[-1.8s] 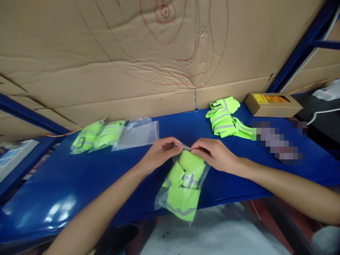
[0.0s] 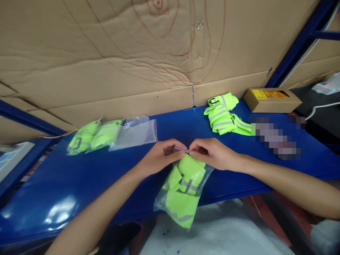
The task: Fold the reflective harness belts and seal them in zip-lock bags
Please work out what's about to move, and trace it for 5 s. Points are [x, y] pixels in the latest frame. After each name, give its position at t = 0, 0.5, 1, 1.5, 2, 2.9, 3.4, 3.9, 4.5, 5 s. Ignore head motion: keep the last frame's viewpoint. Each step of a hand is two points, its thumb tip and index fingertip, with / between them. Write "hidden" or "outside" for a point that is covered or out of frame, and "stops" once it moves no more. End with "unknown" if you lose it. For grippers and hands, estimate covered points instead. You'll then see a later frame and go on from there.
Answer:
zip-lock bag with folded neon harness: [183, 189] [184, 192] [177, 174] [176, 168] [182, 175] [185, 179] [186, 183] [187, 188] [188, 190] [188, 191]
left hand: [186, 152]/[186, 153] [186, 153]/[186, 157] [176, 141]/[174, 143] [171, 138]/[169, 139] [182, 146]/[180, 144] [185, 149]/[184, 147] [187, 152]/[186, 151] [188, 155]/[188, 151] [188, 156]/[187, 157] [186, 155]/[185, 156]
right hand: [189, 154]/[191, 156] [190, 157]/[193, 160] [194, 145]/[197, 147] [197, 140]/[199, 142] [197, 143]/[200, 145] [195, 148]/[198, 150] [193, 151]/[197, 152] [190, 155]/[194, 156] [193, 158]/[196, 157] [193, 158]/[196, 158]

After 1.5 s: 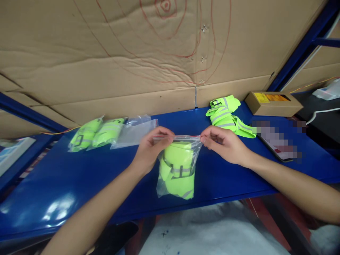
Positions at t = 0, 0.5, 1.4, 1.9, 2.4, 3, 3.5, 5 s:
zip-lock bag with folded neon harness: [179, 167] [184, 175] [187, 179] [188, 183] [189, 187] [189, 190] [190, 191] [193, 198]
left hand: [174, 138]/[172, 139] [184, 146]/[183, 144] [187, 149]/[186, 147] [190, 152]/[188, 151] [191, 155]/[190, 151] [191, 156]/[189, 157] [188, 155]/[188, 156] [193, 160]/[193, 158]
right hand: [201, 140]/[202, 143] [199, 143]/[202, 146] [197, 148]/[201, 150] [196, 151]/[199, 153] [193, 155]/[196, 157] [196, 158]/[198, 158] [195, 158]/[198, 158] [197, 164]/[203, 166]

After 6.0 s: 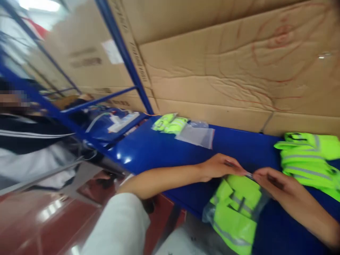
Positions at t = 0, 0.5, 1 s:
zip-lock bag with folded neon harness: [236, 210] [244, 205] [183, 147]
left hand: [254, 176]/[249, 176] [254, 169]/[251, 170] [173, 127]/[172, 129]

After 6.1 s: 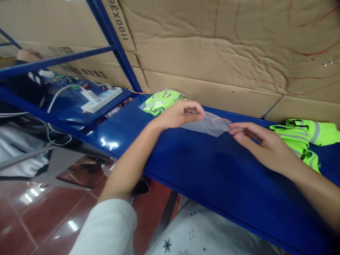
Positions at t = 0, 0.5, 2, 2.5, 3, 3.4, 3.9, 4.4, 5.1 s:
empty clear zip-lock bag: [207, 125] [189, 141] [196, 143] [184, 137] [274, 131] [258, 132] [250, 133] [242, 137] [212, 110]
empty clear zip-lock bag: hidden [202, 132] [185, 133] stops
neon reflective harness belt: [299, 147] [299, 147] [299, 147] [299, 147] [299, 147] [299, 147] [299, 147] [299, 147] [291, 148]
left hand: [207, 121]/[204, 120] [209, 130]/[197, 138] [169, 140]/[164, 134] [161, 140]/[155, 132] [241, 134]/[238, 111] [237, 152]/[233, 149] [220, 137]/[210, 142] [220, 144]/[212, 146] [197, 120]/[196, 118]
right hand: [234, 138]/[229, 130] [216, 135]/[211, 134] [225, 166]/[213, 151] unknown

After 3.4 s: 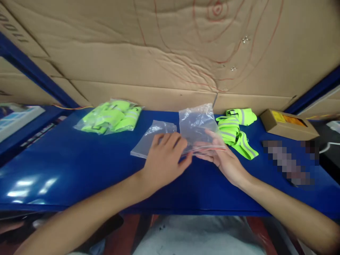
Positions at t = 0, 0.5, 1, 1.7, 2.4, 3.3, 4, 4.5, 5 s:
empty clear zip-lock bag: [199, 130] [195, 131] [191, 136] [161, 117] [167, 128] [154, 124] stops
neon reflective harness belt: [234, 135] [234, 135] [234, 135] [228, 135] [205, 147] [195, 167] [150, 148] [147, 152] [176, 142]
left hand: [188, 151]/[184, 150] [172, 141]/[164, 149] [174, 148]/[166, 152] [145, 131]/[141, 129] [158, 144]/[161, 142] [179, 166]/[189, 154] [112, 121]/[110, 105] [44, 105]/[84, 103] [136, 122]/[136, 116]
right hand: [213, 138]/[205, 131] [199, 154]/[206, 132] [208, 149]/[206, 145] [228, 139]/[224, 131] [213, 150]/[211, 145] [198, 173]/[193, 150] [235, 144]/[228, 142] [224, 141]/[219, 139] [246, 131]/[249, 125]

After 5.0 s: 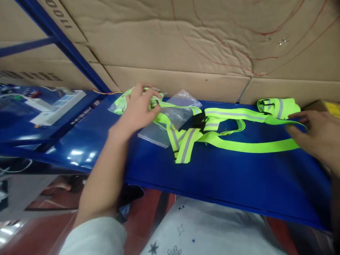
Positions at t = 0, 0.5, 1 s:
neon reflective harness belt: [199, 129] [221, 130] [229, 148]
left hand: [161, 106]/[161, 99] [221, 157]/[226, 143] [215, 147]/[222, 128]
right hand: [284, 124]/[289, 118] [222, 140]/[222, 145] [229, 139]/[223, 136]

